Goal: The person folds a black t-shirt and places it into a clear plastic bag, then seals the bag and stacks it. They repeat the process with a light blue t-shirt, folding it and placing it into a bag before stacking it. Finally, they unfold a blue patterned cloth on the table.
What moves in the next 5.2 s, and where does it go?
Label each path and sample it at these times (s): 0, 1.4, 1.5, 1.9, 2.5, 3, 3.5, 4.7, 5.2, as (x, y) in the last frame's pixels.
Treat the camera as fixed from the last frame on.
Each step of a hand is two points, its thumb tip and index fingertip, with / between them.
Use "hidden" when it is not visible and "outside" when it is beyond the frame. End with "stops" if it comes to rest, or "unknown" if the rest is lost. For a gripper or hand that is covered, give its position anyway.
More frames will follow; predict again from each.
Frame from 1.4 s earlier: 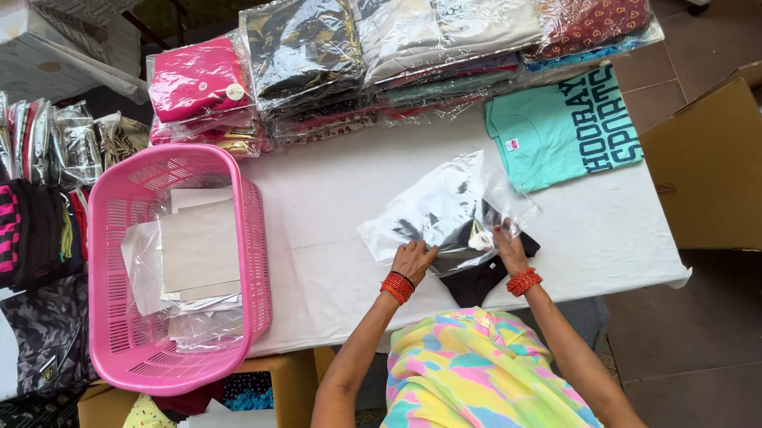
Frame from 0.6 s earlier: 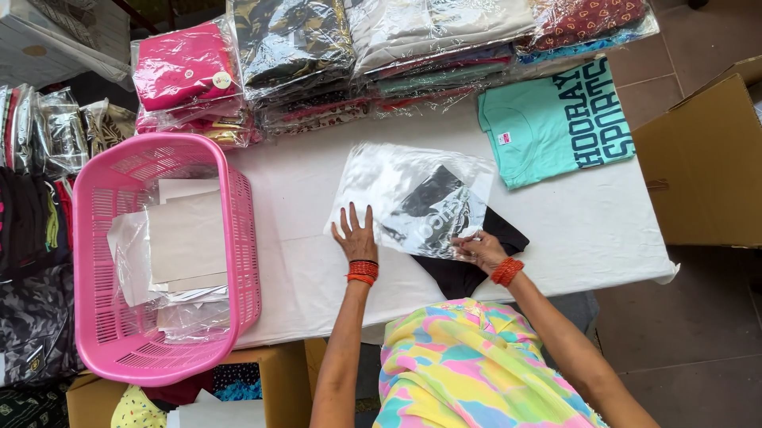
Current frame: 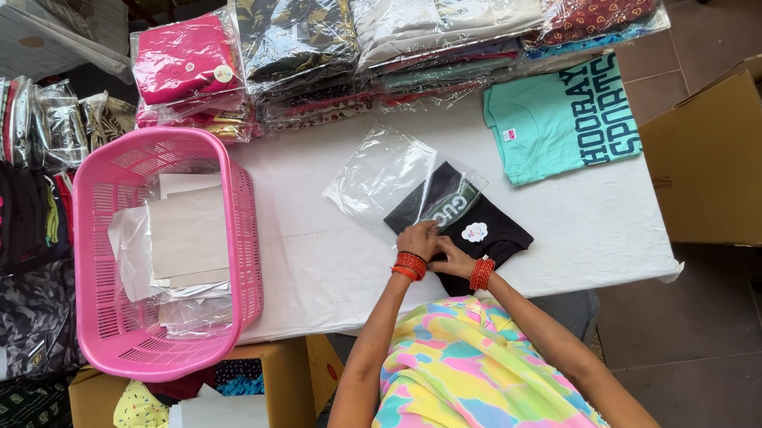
black Gucci t-shirt: (458, 226) (462, 219) (461, 218) (437, 217) (502, 221) (494, 193) (475, 200) (479, 188) (494, 202)
clear plastic bag: (399, 184) (372, 192) (372, 189) (372, 189) (372, 189) (372, 189) (372, 189) (372, 189) (369, 195)
left hand: (435, 228)/(435, 222) (424, 250)/(430, 227) (450, 247)/(443, 237) (432, 234)/(432, 237) (462, 230)/(470, 225) (447, 202)/(452, 198) (449, 246)/(437, 226) (391, 269)/(373, 238) (401, 262)/(395, 237)
right hand: (428, 264)/(425, 232) (488, 228)/(496, 213) (482, 231)/(487, 214) (436, 262)/(434, 248) (507, 228)/(490, 229) (511, 210)/(502, 197) (496, 228)/(504, 208) (494, 221)/(489, 212) (513, 230)/(507, 223)

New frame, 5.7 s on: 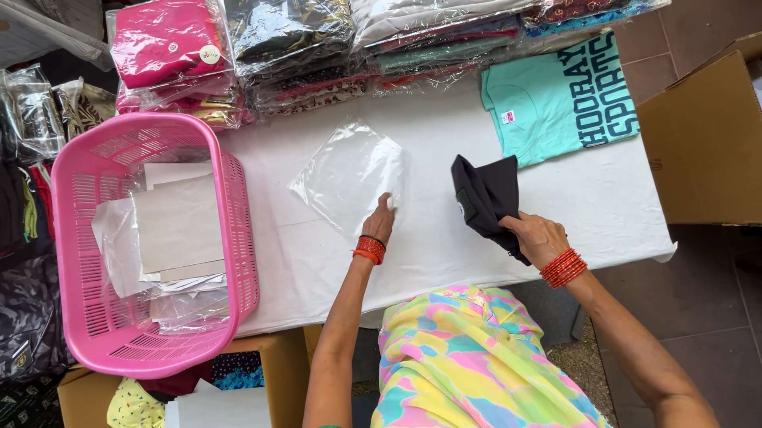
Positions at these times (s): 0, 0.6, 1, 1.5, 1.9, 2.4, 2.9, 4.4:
black Gucci t-shirt: (489, 200) (450, 220) (439, 228) (462, 225) (483, 214) (473, 206) (445, 236) (453, 218)
clear plastic bag: (352, 178) (364, 200) (387, 211) (372, 203) (376, 188) (362, 239) (379, 235) (429, 163)
left hand: (389, 209)/(387, 196) (425, 233)/(408, 226) (415, 210)/(422, 214) (421, 202)/(428, 194) (409, 212)/(409, 193) (420, 223)/(396, 214) (411, 225)/(419, 209) (465, 222)/(480, 203)
right hand: (517, 227)/(505, 222) (499, 242)/(481, 244) (502, 248)/(468, 242) (511, 248)/(481, 231) (529, 236)/(498, 220) (522, 234)/(492, 220) (504, 259)/(471, 249) (488, 250)/(471, 241)

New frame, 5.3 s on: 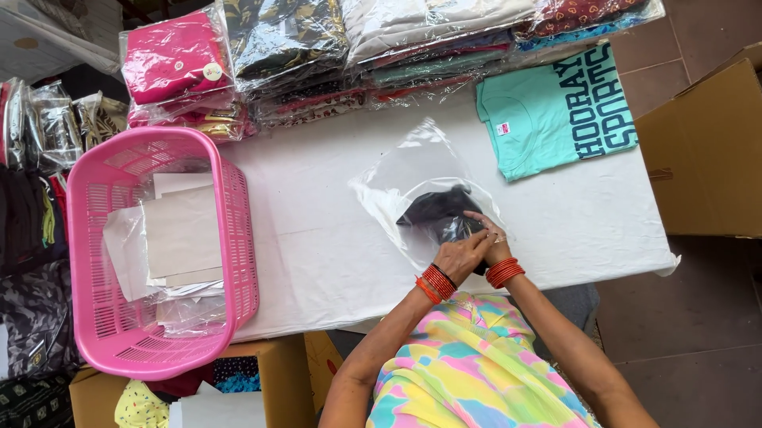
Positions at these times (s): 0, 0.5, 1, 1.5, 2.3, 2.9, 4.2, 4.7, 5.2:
black Gucci t-shirt: (443, 216) (425, 227) (398, 217) (410, 214) (432, 211) (435, 219) (419, 198) (418, 204) (429, 196)
clear plastic bag: (424, 196) (421, 199) (406, 210) (423, 212) (437, 207) (444, 215) (425, 203) (430, 208) (437, 204)
left hand: (477, 251)/(492, 234) (483, 258)/(497, 247) (500, 280)/(515, 272) (485, 277)/(508, 261) (493, 279)/(505, 259) (417, 249)/(393, 244) (390, 237)/(394, 240) (409, 243)/(396, 241) (405, 239)/(410, 245)
right hand: (470, 237)/(470, 224) (440, 264)/(428, 249) (426, 240)/(401, 234) (435, 240)/(430, 217) (464, 227)/(459, 208) (429, 213)/(423, 190) (382, 219)/(371, 194) (425, 214)/(415, 190) (438, 222)/(436, 192)

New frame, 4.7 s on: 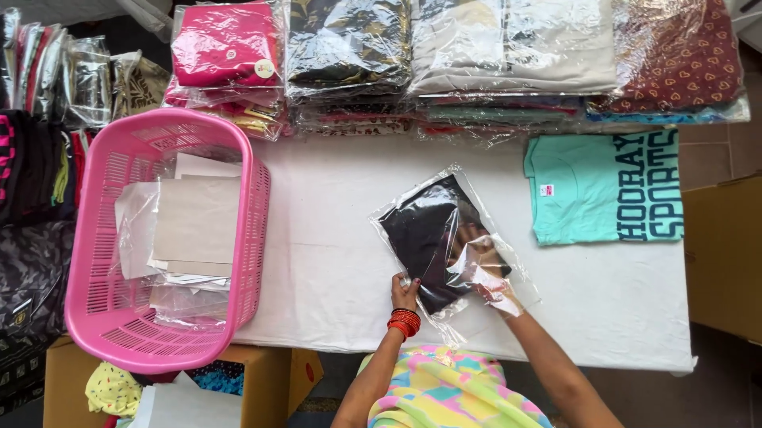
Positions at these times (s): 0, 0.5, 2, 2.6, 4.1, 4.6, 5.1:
black Gucci t-shirt: (438, 244) (451, 238) (445, 233) (445, 233) (459, 283) (457, 276) (459, 287)
clear plastic bag: (450, 250) (458, 248) (451, 246) (451, 246) (457, 268) (457, 259) (458, 274)
left hand: (419, 279)/(407, 273) (416, 274)/(420, 280) (403, 301)/(398, 281) (431, 317)/(443, 310) (405, 214)/(412, 216) (400, 216)/(400, 222) (397, 228)/(407, 225)
right hand: (445, 258)/(441, 233) (457, 270)/(461, 238) (536, 327)/(532, 304) (526, 284)/(507, 269) (511, 211)/(503, 211) (499, 209)/(504, 209) (511, 229)/(500, 220)

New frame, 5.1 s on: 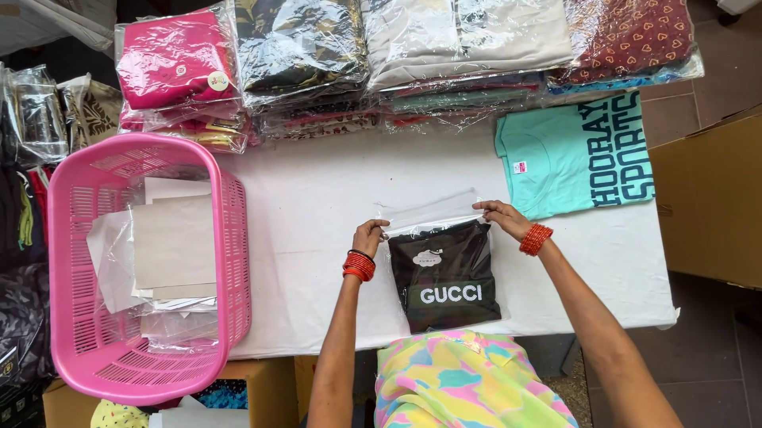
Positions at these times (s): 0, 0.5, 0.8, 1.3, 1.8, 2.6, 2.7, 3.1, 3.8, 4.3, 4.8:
black Gucci t-shirt: (444, 276) (447, 282) (443, 270) (442, 263) (434, 253) (421, 253) (416, 247) (427, 246) (430, 255) stops
clear plastic bag: (442, 264) (446, 274) (443, 267) (442, 261) (434, 252) (421, 253) (417, 245) (427, 245) (429, 255) stops
left hand: (376, 226)/(385, 222) (395, 253)/(394, 240) (384, 234)/(384, 243) (417, 204)/(405, 187) (402, 224)/(392, 205) (366, 232)/(376, 240) (368, 232)/(378, 243) (378, 234)/(377, 245) (426, 244)/(418, 214) (417, 255)/(409, 228) (370, 272)/(356, 260)
right hand: (486, 213)/(474, 205) (483, 241)/(482, 222) (482, 219)/(482, 221) (466, 194)/(463, 197) (446, 239)/(457, 216) (435, 242)/(446, 232) (424, 243)/(434, 227) (455, 237)/(456, 223) (434, 263)/(447, 234) (451, 268)/(462, 238) (459, 237)/(468, 235)

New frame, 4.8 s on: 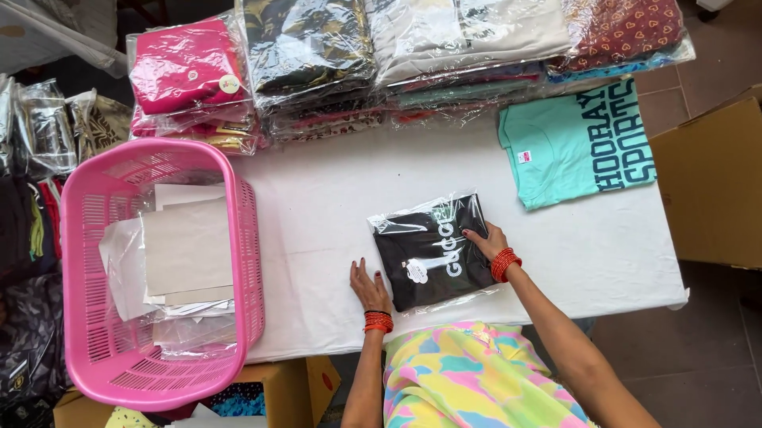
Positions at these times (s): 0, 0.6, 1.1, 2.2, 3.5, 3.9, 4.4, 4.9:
black Gucci t-shirt: (435, 252) (390, 243) (423, 240) (446, 255) (448, 255) (448, 255) (448, 255) (459, 249)
clear plastic bag: (433, 252) (390, 243) (420, 238) (431, 256) (430, 258) (433, 256) (435, 253) (445, 249)
left hand: (378, 270)/(363, 259) (342, 269)/(368, 256) (370, 268)/(363, 273) (364, 253)/(364, 268) (360, 260)/(358, 261) (381, 265)/(365, 254) (391, 259)/(390, 262) (427, 251)/(407, 236)
right hand: (464, 231)/(472, 230) (400, 240)/(396, 219) (442, 221)/(440, 213) (474, 243)/(501, 224) (501, 232)/(515, 222) (423, 270)/(418, 265) (438, 276)/(430, 267) (516, 249)/(526, 242)

